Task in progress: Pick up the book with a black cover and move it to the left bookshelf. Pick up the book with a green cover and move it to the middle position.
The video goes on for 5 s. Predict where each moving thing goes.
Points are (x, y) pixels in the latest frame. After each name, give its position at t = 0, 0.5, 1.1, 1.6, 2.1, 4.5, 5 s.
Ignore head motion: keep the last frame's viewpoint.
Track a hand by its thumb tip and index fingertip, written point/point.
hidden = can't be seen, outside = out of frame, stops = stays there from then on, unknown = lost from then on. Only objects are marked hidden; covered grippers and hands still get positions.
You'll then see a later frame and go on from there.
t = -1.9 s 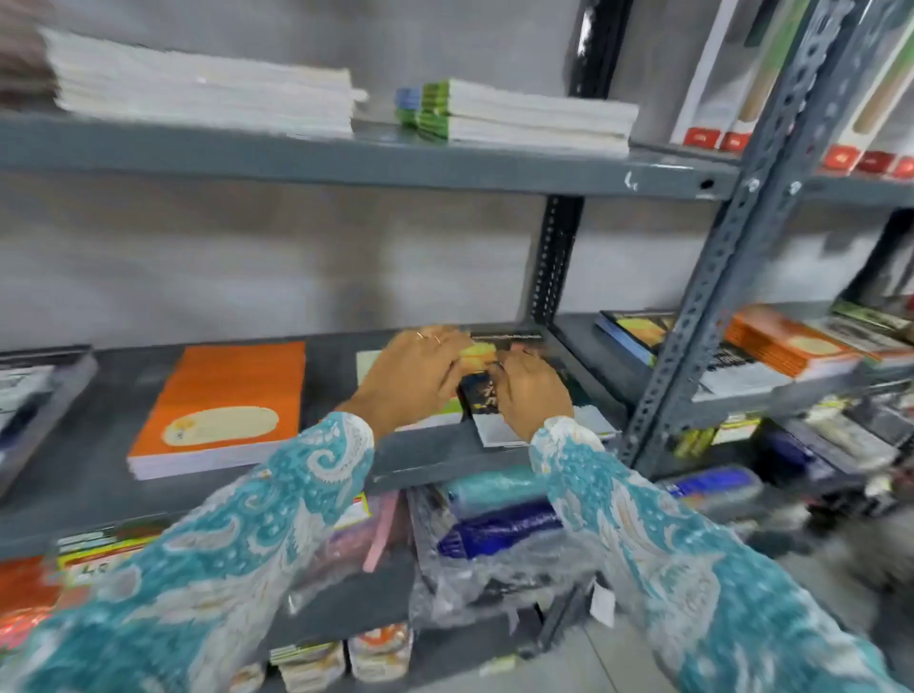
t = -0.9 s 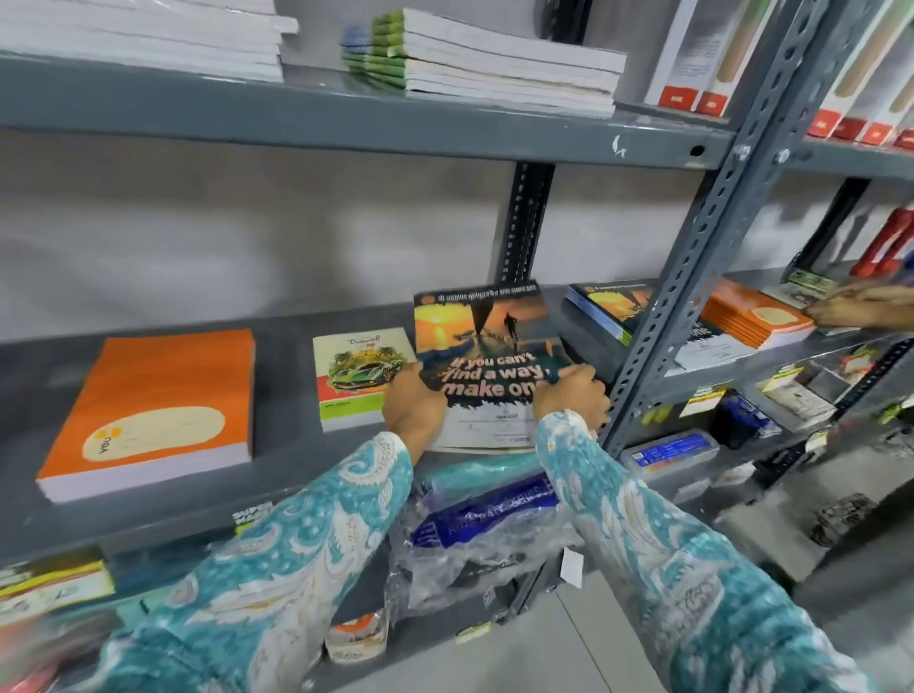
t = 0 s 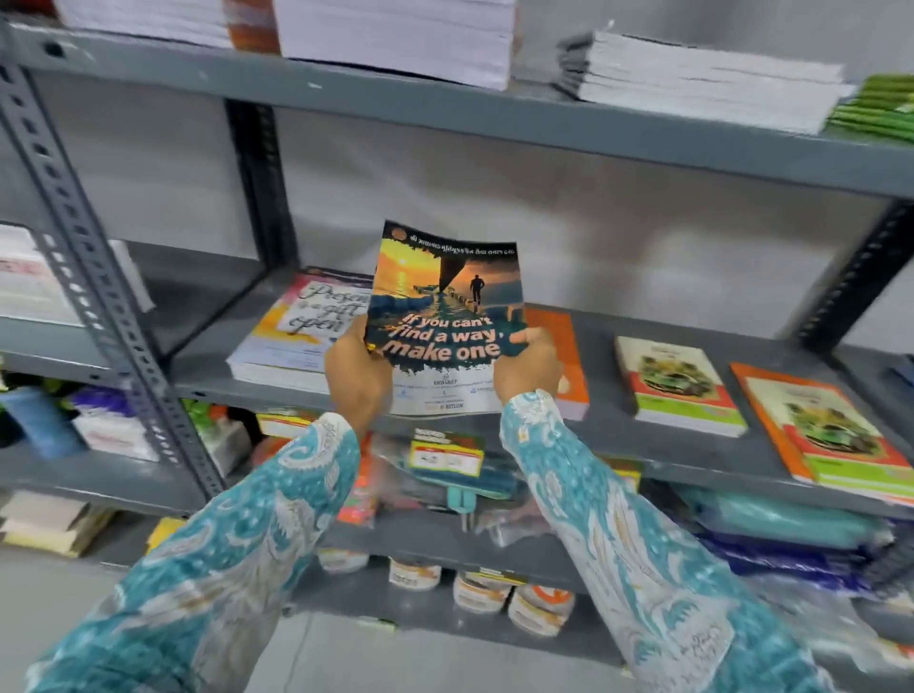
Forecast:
black book with sunset cover: (446, 320) (345, 324) (341, 338) (320, 321) stops
green car-cover notebook: (828, 432) (828, 432) (828, 432) (828, 432) (801, 435) (840, 445) (732, 370)
left hand: (358, 351)/(365, 320) (252, 320)/(259, 316) (310, 336)/(306, 294) (593, 347)/(597, 325) (824, 443)/(802, 415) (830, 436)/(806, 419) (690, 380)/(693, 364)
right hand: (504, 359)/(506, 337) (383, 333)/(387, 317) (403, 333)/(409, 325) (663, 365)/(652, 356) (837, 444)/(881, 444) (852, 457)/(874, 471) (765, 393)/(762, 381)

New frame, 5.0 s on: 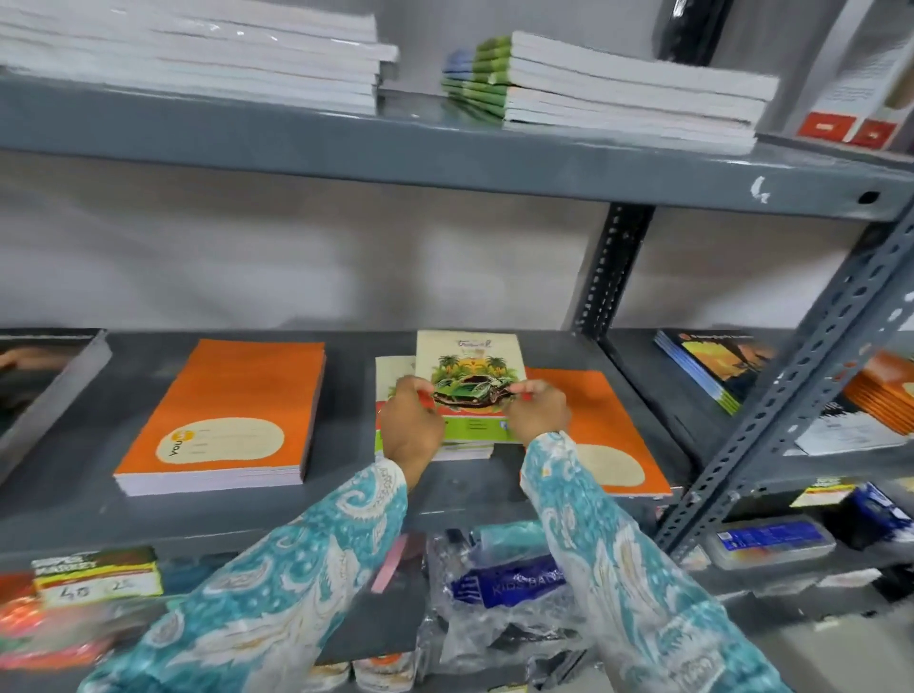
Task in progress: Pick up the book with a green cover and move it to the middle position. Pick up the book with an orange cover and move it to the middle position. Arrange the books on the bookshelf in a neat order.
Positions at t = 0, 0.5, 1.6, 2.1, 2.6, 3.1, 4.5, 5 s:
green car-cover notebook: (471, 386) (432, 399) (423, 399) stops
orange notebook: (597, 426) (597, 426) (509, 346) (218, 385) (209, 394) (212, 395) (185, 402) (185, 402)
left hand: (418, 410)/(425, 389) (400, 423)/(398, 384) (426, 374)/(437, 347) (135, 417)/(158, 390) (196, 455)/(212, 442) (177, 483)/(202, 465) outside outside
right hand: (505, 406)/(504, 392) (493, 411)/(501, 406) (544, 369)/(538, 363) (286, 402)/(286, 390) (237, 452)/(252, 450) (233, 472)/(243, 461) outside outside

